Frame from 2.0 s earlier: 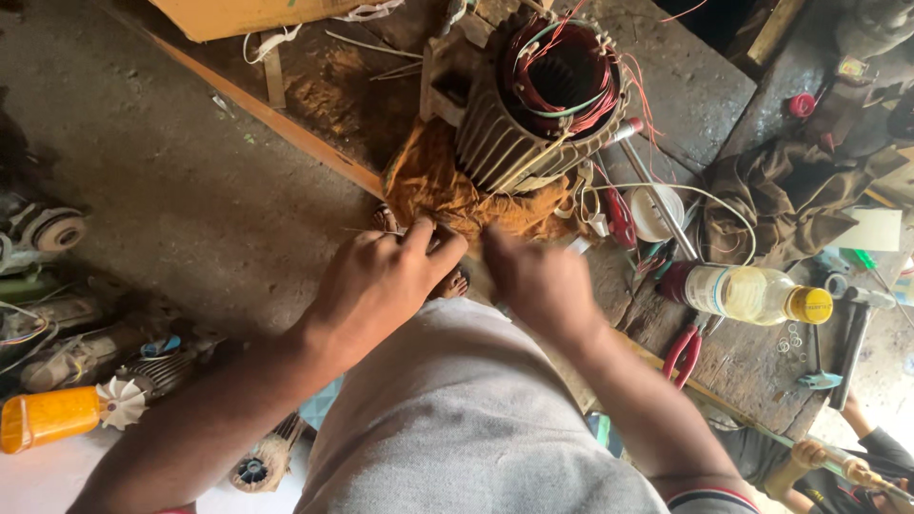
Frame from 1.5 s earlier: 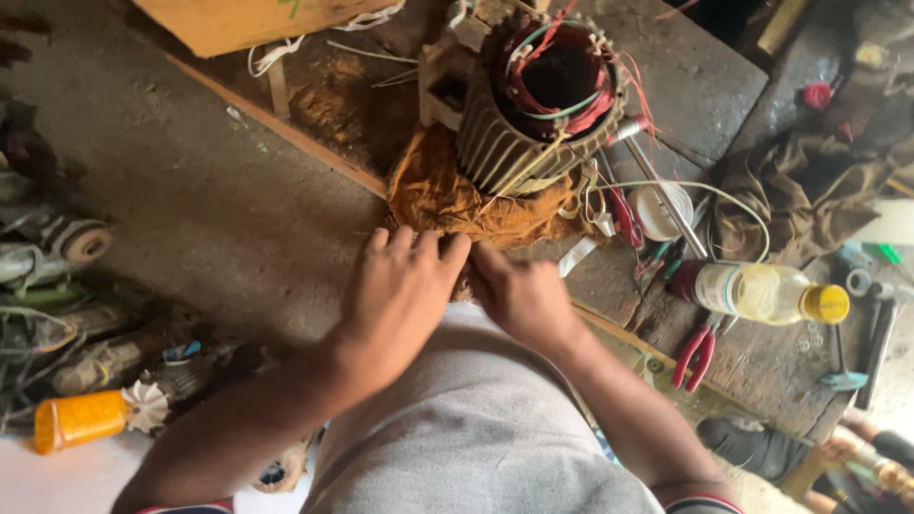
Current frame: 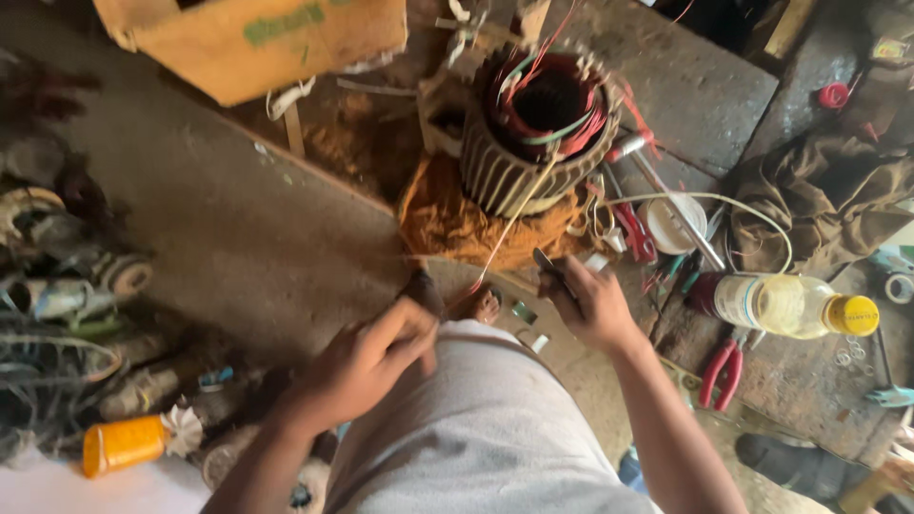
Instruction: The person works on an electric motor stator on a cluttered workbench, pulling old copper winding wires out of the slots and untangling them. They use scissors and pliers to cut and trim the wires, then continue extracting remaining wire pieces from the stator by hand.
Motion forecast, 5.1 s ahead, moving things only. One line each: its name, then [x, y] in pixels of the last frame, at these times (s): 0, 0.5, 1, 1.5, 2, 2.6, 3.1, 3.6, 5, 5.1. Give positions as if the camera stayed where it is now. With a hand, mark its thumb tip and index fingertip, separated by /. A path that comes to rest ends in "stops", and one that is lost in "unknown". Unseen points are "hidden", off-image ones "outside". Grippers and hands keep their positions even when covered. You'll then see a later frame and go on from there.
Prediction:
small scraping knife: [551, 271] [595, 248] [612, 198] stops
left hand: [427, 341]/[428, 336] [431, 138]/[414, 71] [455, 116]/[449, 81] [477, 242]/[454, 193] [477, 200]/[479, 186] [561, 201]/[581, 186] [562, 224]/[579, 217] stops
right hand: [545, 280]/[546, 271] [596, 230]/[642, 190] [563, 205]/[598, 165] [623, 109]/[570, 95] [598, 237]/[580, 221] [523, 241]/[511, 236] [564, 250]/[589, 236] [579, 259]/[558, 257] [572, 263]/[562, 273] [568, 251]/[583, 260]

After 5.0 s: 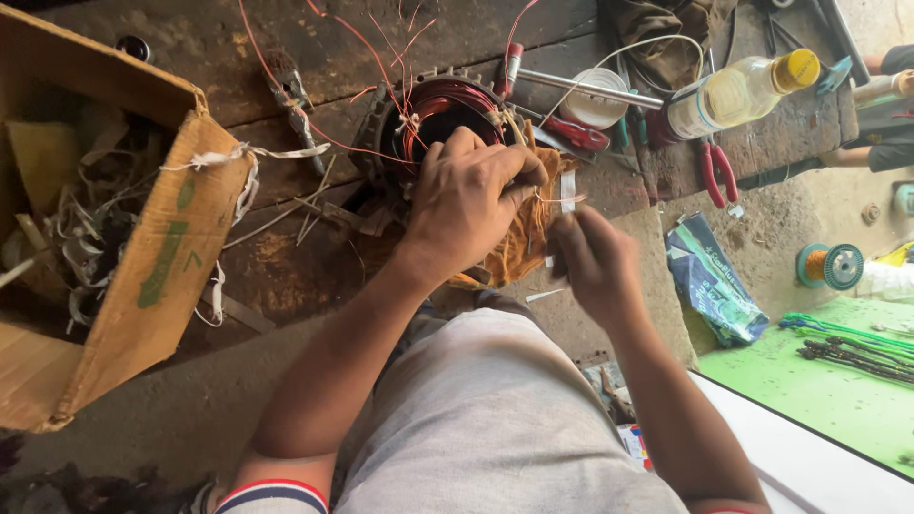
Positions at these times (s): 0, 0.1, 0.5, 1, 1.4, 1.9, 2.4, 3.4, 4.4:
green-handled scissors: [630, 120] [630, 120] [630, 120] [630, 120] [630, 120] [630, 120] [629, 118] [631, 146] [478, 291]
red-handled pliers: [717, 167] [717, 167] [717, 167] [717, 167] [717, 167] [717, 167] [717, 167] [717, 167] [699, 219]
left hand: [530, 194]/[535, 179] [532, 191]/[537, 179] [533, 190]/[534, 178] [534, 185]/[534, 167] [539, 188]/[530, 171] [528, 190]/[523, 170] [541, 261]/[526, 251] [637, 179]/[620, 176] [471, 314]/[437, 325]
right hand: [563, 216]/[559, 226] [560, 217]/[576, 214] [573, 214]/[564, 220] [579, 219]/[565, 221] [575, 209]/[558, 224] [543, 227]/[548, 225] [615, 133]/[626, 126] [631, 236]/[619, 245] [685, 215]/[688, 218]

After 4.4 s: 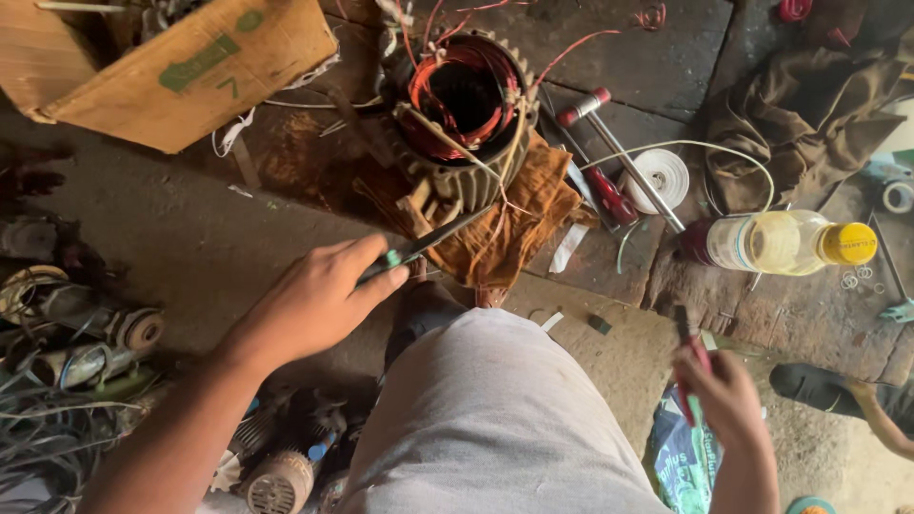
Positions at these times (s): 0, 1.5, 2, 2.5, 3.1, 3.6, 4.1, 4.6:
green-handled scissors: [414, 247] [435, 203] [437, 204] [438, 205] [439, 203] [427, 222] [424, 265] [620, 236]
red-handled pliers: [691, 360] [533, 291] [547, 287] [545, 281] [533, 297] [600, 269] [618, 261] [618, 261]
left hand: [403, 273]/[372, 266] [427, 221]/[398, 208] [429, 224]/[400, 206] [427, 224]/[403, 204] [426, 222]/[401, 205] [421, 253]/[385, 243] [415, 300]/[381, 294] [538, 217]/[515, 207]
right hand: [680, 348]/[684, 355] [513, 316]/[539, 288] [520, 322]/[547, 286] [517, 317]/[544, 270] [517, 309]/[544, 284] [586, 281]/[612, 273] [610, 281]/[617, 232] [617, 275]/[618, 213]

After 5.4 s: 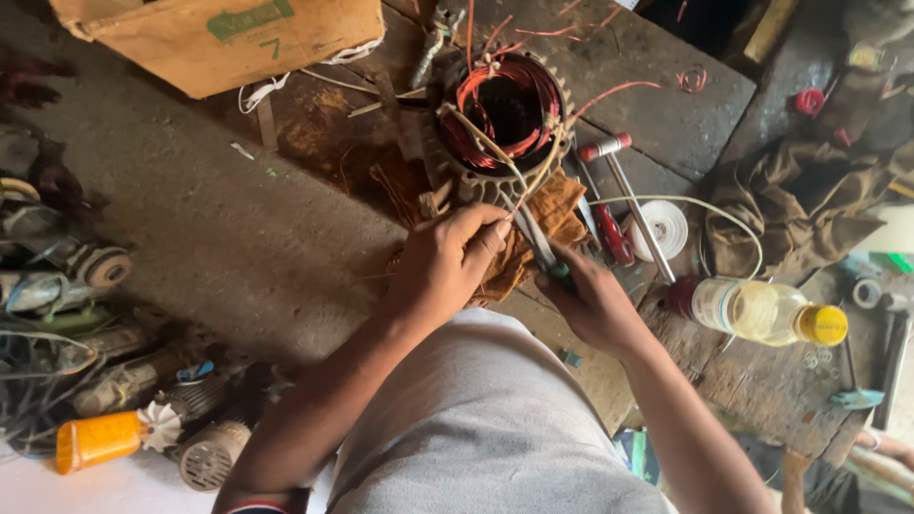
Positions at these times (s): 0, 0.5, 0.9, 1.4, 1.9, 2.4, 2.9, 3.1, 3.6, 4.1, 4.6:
green-handled scissors: [543, 250] [526, 220] [523, 219] [523, 223] [544, 248] [547, 298] [595, 250] [599, 223] [603, 204] stops
left hand: [504, 223]/[502, 218] [501, 225]/[501, 218] [502, 224]/[501, 214] [485, 237]/[493, 220] [488, 316]/[494, 321] [337, 63]/[325, 32] [491, 276]/[499, 203] [481, 245]/[489, 189] [440, 237]/[465, 201] [483, 232]/[500, 209] [489, 219]/[483, 199]
right hand: [539, 279]/[543, 242] [520, 252]/[521, 224] [519, 246]/[516, 223] [511, 233]/[508, 212] [531, 268]/[531, 253] [539, 324]/[544, 306] [581, 269]/[616, 244] [596, 230]/[627, 210] [567, 210]/[577, 177] [506, 252]/[514, 215] [501, 221]/[496, 195]

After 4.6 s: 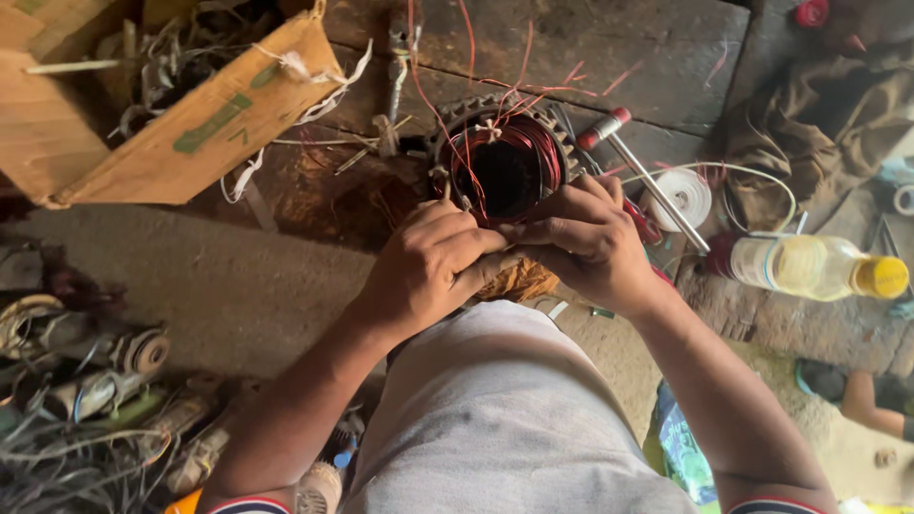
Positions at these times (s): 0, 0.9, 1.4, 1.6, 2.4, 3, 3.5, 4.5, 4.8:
left hand: [513, 263]/[501, 243] [512, 250]/[497, 246] [489, 257]/[483, 244] [489, 258]/[486, 245] [484, 262]/[488, 241] [511, 248]/[513, 240] [503, 249]/[509, 235] [520, 256]/[521, 228] [514, 255]/[511, 229]
right hand: [523, 252]/[512, 232] [531, 249]/[527, 237] [517, 255]/[522, 235] [513, 258]/[515, 237] [505, 259]/[512, 237] [546, 256]/[541, 239] [546, 251]/[542, 235] [574, 229]/[575, 220] [562, 222]/[557, 219]

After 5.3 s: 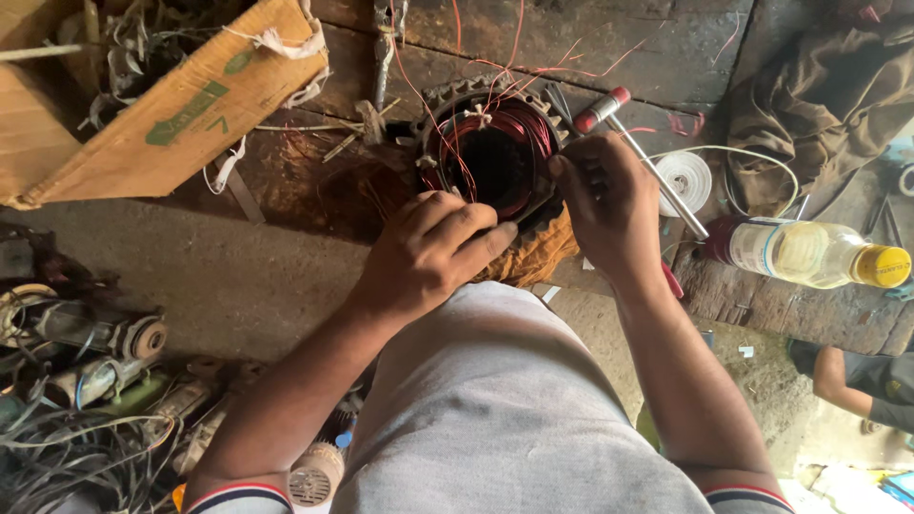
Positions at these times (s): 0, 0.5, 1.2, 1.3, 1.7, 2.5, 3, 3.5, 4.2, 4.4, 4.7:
motor stator with copper windings: [490, 160] [491, 159] [496, 177] [492, 176] [486, 156] [476, 162] [483, 159] [484, 158] [490, 164] [482, 163] [490, 161]
left hand: [487, 238]/[508, 225] [492, 229]/[509, 220] [395, 143]/[393, 125] [391, 167]/[378, 144] [444, 304]/[423, 255] [387, 232]/[384, 213] [426, 146]/[427, 140] [398, 401]/[385, 386] [487, 194]/[490, 186] [519, 174]/[506, 161] [548, 173]/[522, 170]
right hand: [558, 163]/[568, 160] [564, 192]/[563, 159] [565, 263]/[590, 192] [587, 239]/[586, 180] [562, 68]/[509, 57] outside/[671, 6] [610, 227]/[610, 196] [454, 240]/[448, 214] [840, 406]/[838, 387] [761, 283]/[776, 260] [580, 186]/[580, 160]

